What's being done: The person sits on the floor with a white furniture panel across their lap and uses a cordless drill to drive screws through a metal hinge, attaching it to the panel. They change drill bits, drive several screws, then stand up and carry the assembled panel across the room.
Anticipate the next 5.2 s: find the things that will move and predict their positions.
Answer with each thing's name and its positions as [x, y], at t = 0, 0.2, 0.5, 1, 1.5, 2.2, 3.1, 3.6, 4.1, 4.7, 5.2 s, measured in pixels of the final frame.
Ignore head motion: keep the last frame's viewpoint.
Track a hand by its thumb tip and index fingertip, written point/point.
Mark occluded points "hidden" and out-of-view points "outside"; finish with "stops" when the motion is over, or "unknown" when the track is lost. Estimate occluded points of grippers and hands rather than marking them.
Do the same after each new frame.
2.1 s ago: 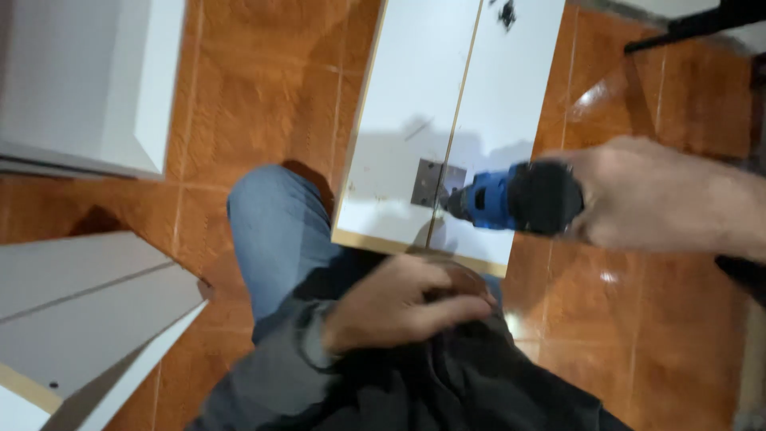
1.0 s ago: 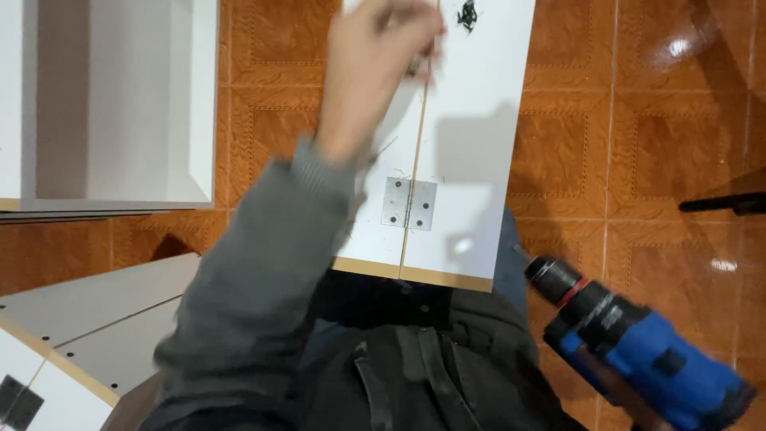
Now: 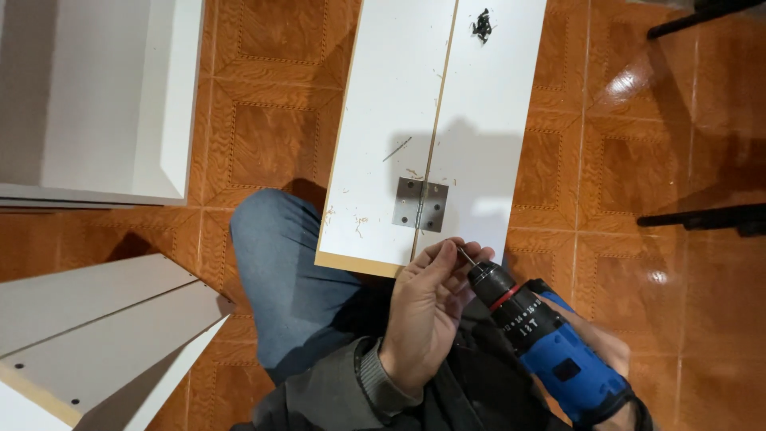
blue and black cordless drill: [553, 347] [549, 340] [558, 340] [538, 344] [543, 236] [521, 158] [598, 177] [628, 306] [623, 303] [606, 302] [563, 328]
small black screw: [458, 247] [454, 249] [452, 245] [455, 248] [438, 195] stops
left hand: [442, 243]/[461, 243] [440, 242]/[460, 241] [434, 240]/[449, 238] [437, 235]/[461, 240] [443, 226]/[457, 189] [456, 260]/[488, 256] [435, 211]/[444, 195] [483, 14]/[485, 4] [475, 22]/[473, 31] [462, 20]/[471, 10] [415, 202]/[409, 201]
right hand: [538, 345]/[544, 300] [538, 339]/[543, 299] [532, 345]/[543, 325] [527, 334]/[524, 292] [523, 272]/[528, 254] [556, 221]/[557, 202] [602, 239]/[603, 217] [595, 328]/[603, 317] [585, 331]/[594, 313] [577, 327]/[584, 311] [550, 318]/[557, 295]

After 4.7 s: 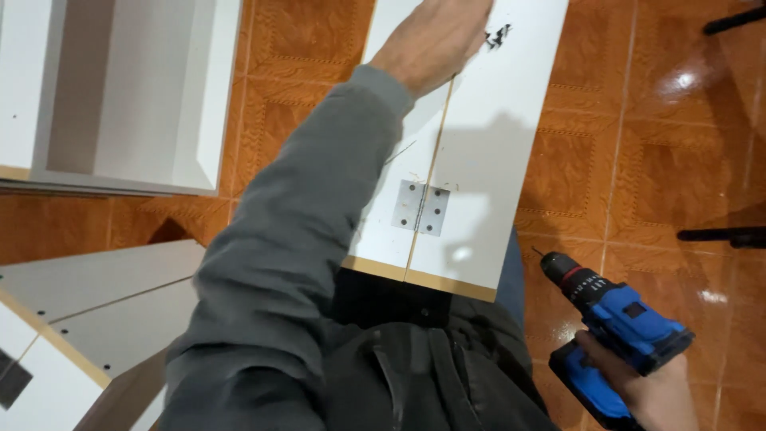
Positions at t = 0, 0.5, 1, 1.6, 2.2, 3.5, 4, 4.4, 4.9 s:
blue and black cordless drill: [619, 316] [564, 340] [525, 287] [495, 237] [494, 220] [488, 191] [488, 189] [485, 177] [472, 177]
small black screw: hidden [408, 188] [391, 187] [414, 201] [416, 198] hidden hidden [414, 199] [409, 201]
left hand: [475, 18]/[485, 7] [410, 202]/[406, 200] [395, 195]/[393, 200] [398, 196]/[398, 201] [400, 187]/[398, 194] [398, 193]/[399, 198] [394, 188]/[393, 196] [336, 175]/[348, 173] [348, 162]/[350, 154]
right hand: [585, 340]/[594, 324] [551, 328]/[561, 305] [519, 317]/[531, 301] [485, 276]/[485, 246] [480, 265]/[486, 249] [519, 246]/[529, 240] [523, 244]/[526, 229] [520, 233]/[524, 215] [511, 229]/[518, 209]

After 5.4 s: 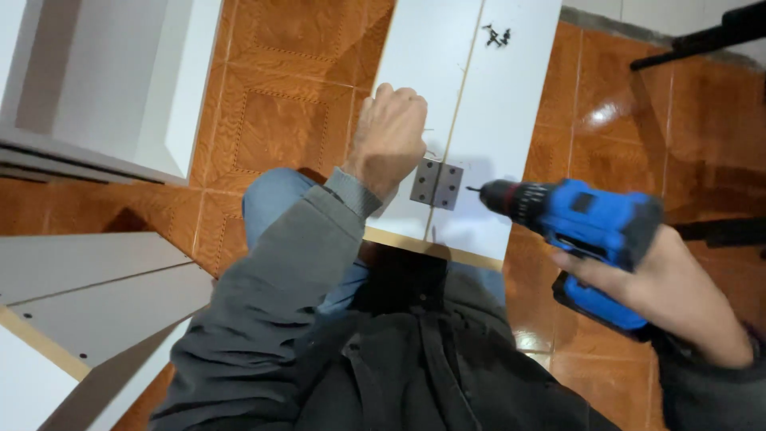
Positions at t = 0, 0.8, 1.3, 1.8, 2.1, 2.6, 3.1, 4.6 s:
blue and black cordless drill: [583, 219] [628, 315] [616, 335] [628, 289] [672, 281] outside hidden hidden
left hand: [414, 124]/[415, 125] [417, 166]/[417, 147] [407, 198]/[401, 180] [406, 192]/[406, 174] [399, 188]/[401, 177] [378, 311]/[375, 302] outside outside
right hand: [558, 262]/[567, 241] [586, 317]/[594, 294] [570, 333]/[575, 331] [573, 277]/[586, 257] [602, 279]/[607, 259] outside unknown

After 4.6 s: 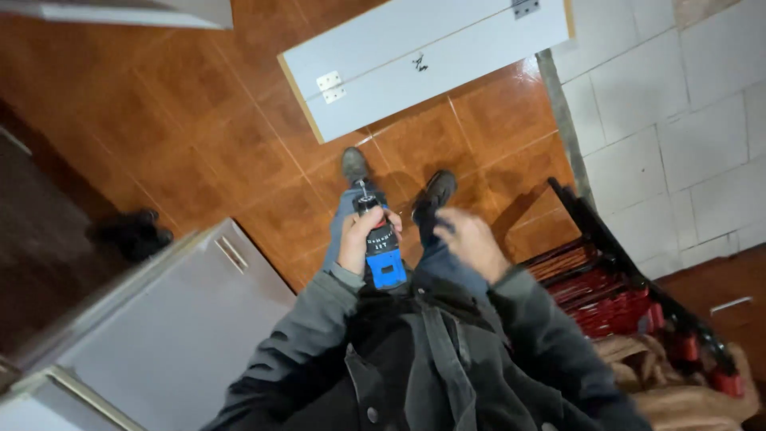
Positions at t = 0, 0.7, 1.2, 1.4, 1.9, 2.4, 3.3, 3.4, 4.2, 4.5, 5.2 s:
blue and black cordless drill: [381, 249] [384, 232] [372, 230] [374, 229] [372, 228] [377, 227] [378, 229] stops
bunch of black screws: [420, 63] [420, 63] [420, 59] [420, 58] [419, 53] [421, 52] [426, 49] [429, 50] [463, 59] [465, 61] [467, 66]
left hand: [377, 208]/[393, 222] [383, 213]/[396, 219] [367, 214]/[381, 221] stops
right hand: [436, 226]/[439, 208] [414, 72]/[432, 46] [414, 58]/[415, 50] [415, 57]/[414, 51] [423, 49]/[422, 43] [449, 45]/[448, 43] [417, 51]/[432, 49] [422, 50]/[433, 50] [478, 47]/[464, 50] [433, 48]/[447, 54] [436, 47]/[444, 53]

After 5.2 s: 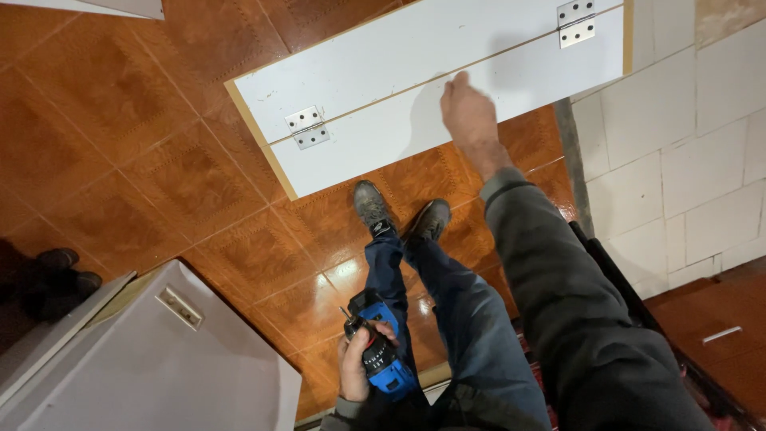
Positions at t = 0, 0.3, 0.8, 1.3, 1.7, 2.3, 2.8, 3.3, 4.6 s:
blue and black cordless drill: [381, 356] [386, 358] [394, 359] [399, 358] [421, 363] [435, 370] [418, 374] [447, 407] outside
bunch of black screws: [506, 128] [507, 130] hidden hidden hidden hidden hidden [536, 270] hidden
left hand: [362, 329]/[385, 334] [368, 329]/[390, 335] [377, 331]/[399, 337] [380, 332]/[401, 334] [400, 334]/[422, 338] [412, 337]/[434, 342] [396, 341]/[418, 345] [426, 363]/[448, 365] outside
right hand: [450, 84]/[459, 92] [512, 102]/[503, 123] [457, 99]/[462, 100] [443, 106]/[454, 106] [467, 104]/[471, 104] [463, 111]/[472, 107] [463, 110]/[476, 110] [540, 252]/[525, 253] outside

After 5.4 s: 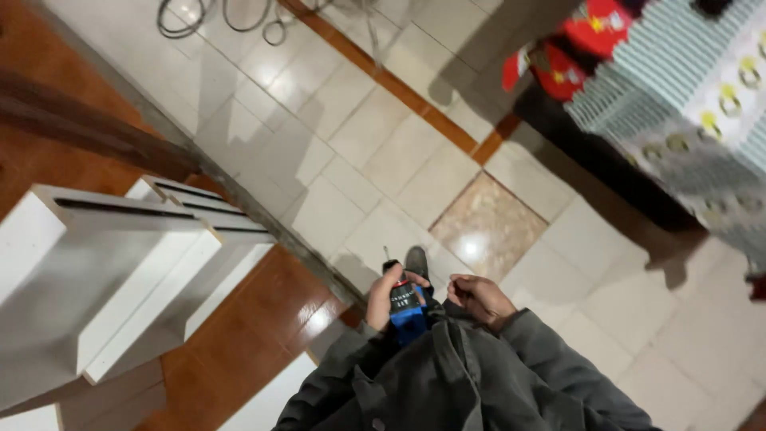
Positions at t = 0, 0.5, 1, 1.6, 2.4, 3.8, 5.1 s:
blue and black cordless drill: [406, 306] [426, 126] outside outside outside outside hidden
bunch of black screws: [462, 291] [478, 123] outside outside hidden hidden hidden
left hand: [394, 264]/[417, 281] [416, 75]/[442, 92] outside outside outside outside [432, 212]/[431, 214]
right hand: [458, 277]/[449, 278] [474, 111]/[466, 116] outside outside outside outside [388, 130]/[379, 138]

